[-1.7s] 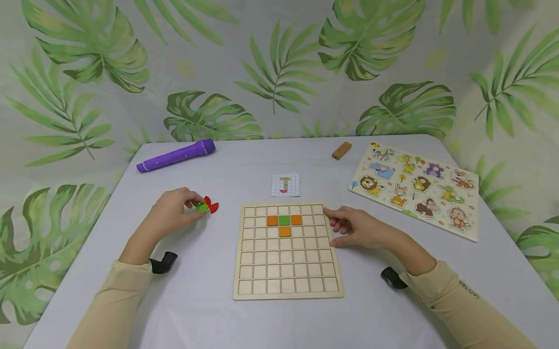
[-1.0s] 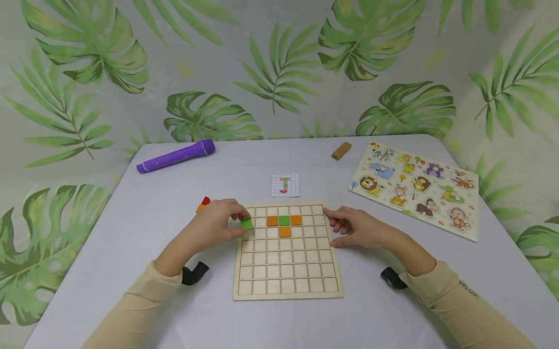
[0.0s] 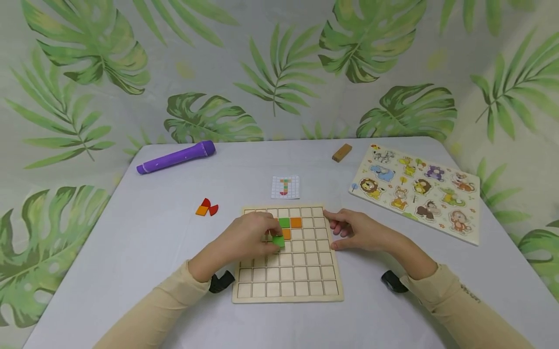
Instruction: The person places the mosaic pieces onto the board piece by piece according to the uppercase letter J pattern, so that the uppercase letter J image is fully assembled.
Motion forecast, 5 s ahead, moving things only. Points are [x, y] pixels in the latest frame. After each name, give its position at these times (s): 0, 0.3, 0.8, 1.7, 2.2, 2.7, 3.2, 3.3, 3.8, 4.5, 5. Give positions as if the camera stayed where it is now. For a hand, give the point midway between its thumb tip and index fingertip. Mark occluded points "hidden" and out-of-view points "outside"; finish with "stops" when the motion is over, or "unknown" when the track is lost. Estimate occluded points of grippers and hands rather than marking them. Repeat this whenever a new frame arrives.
left hand: [283, 243] [286, 245] [288, 246] [288, 247] [285, 242] [250, 219] [211, 211] [209, 210] [208, 211] [207, 217] [207, 217]

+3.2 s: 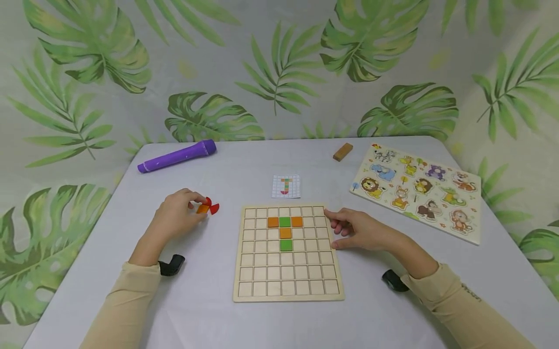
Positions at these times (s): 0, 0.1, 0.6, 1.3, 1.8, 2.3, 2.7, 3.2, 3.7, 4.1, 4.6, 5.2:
orange square mosaic tile: [203, 208] [203, 210] [203, 209] [205, 213] [206, 215] [211, 214] [225, 217] [252, 231] [272, 249] [277, 256] [281, 259] [287, 258]
left hand: [212, 210] [210, 209] [209, 210] [208, 216] [208, 216] [213, 215] [226, 218] [253, 232] [271, 249] [278, 256] [281, 260] [288, 260]

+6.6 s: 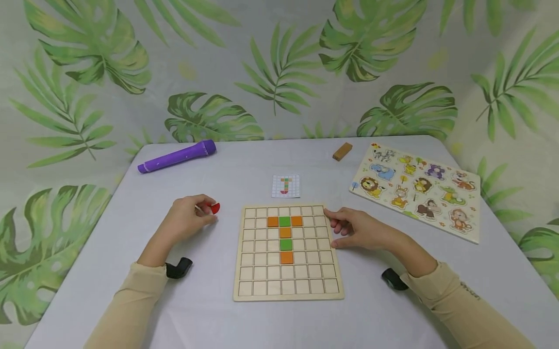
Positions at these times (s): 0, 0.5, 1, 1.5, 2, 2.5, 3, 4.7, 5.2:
red quarter-circle mosaic tile: [215, 207] [215, 209] [215, 210] [217, 210] [231, 217] [257, 238] [273, 256] [287, 271] [287, 271]
left hand: [221, 211] [220, 212] [219, 212] [220, 212] [233, 220] [258, 241] [273, 259] [288, 272] [289, 270]

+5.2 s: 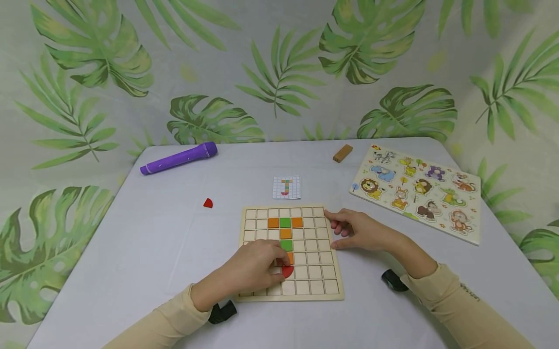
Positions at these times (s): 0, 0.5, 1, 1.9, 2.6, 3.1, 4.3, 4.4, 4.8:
red quarter-circle mosaic tile: [208, 204] [208, 204] [208, 204] [208, 204] [207, 204] [201, 204] [202, 210] [204, 210] [215, 216]
left hand: [289, 271] [290, 271] [282, 260] [215, 202] [210, 206] [210, 206] [209, 213] [210, 214] [222, 221]

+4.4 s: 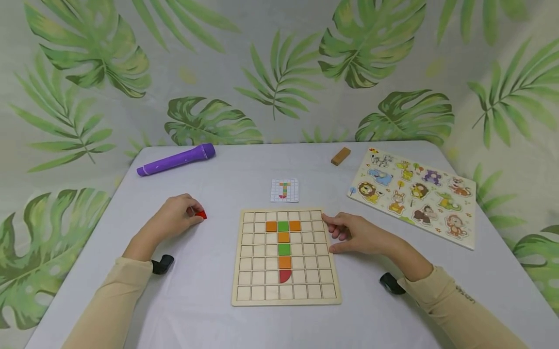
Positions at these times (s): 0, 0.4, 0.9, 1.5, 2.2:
red quarter-circle mosaic tile: [202, 214] [214, 222] [249, 248] [271, 276] [272, 276]
left hand: [208, 216] [220, 224] [253, 250] [274, 276] [276, 276]

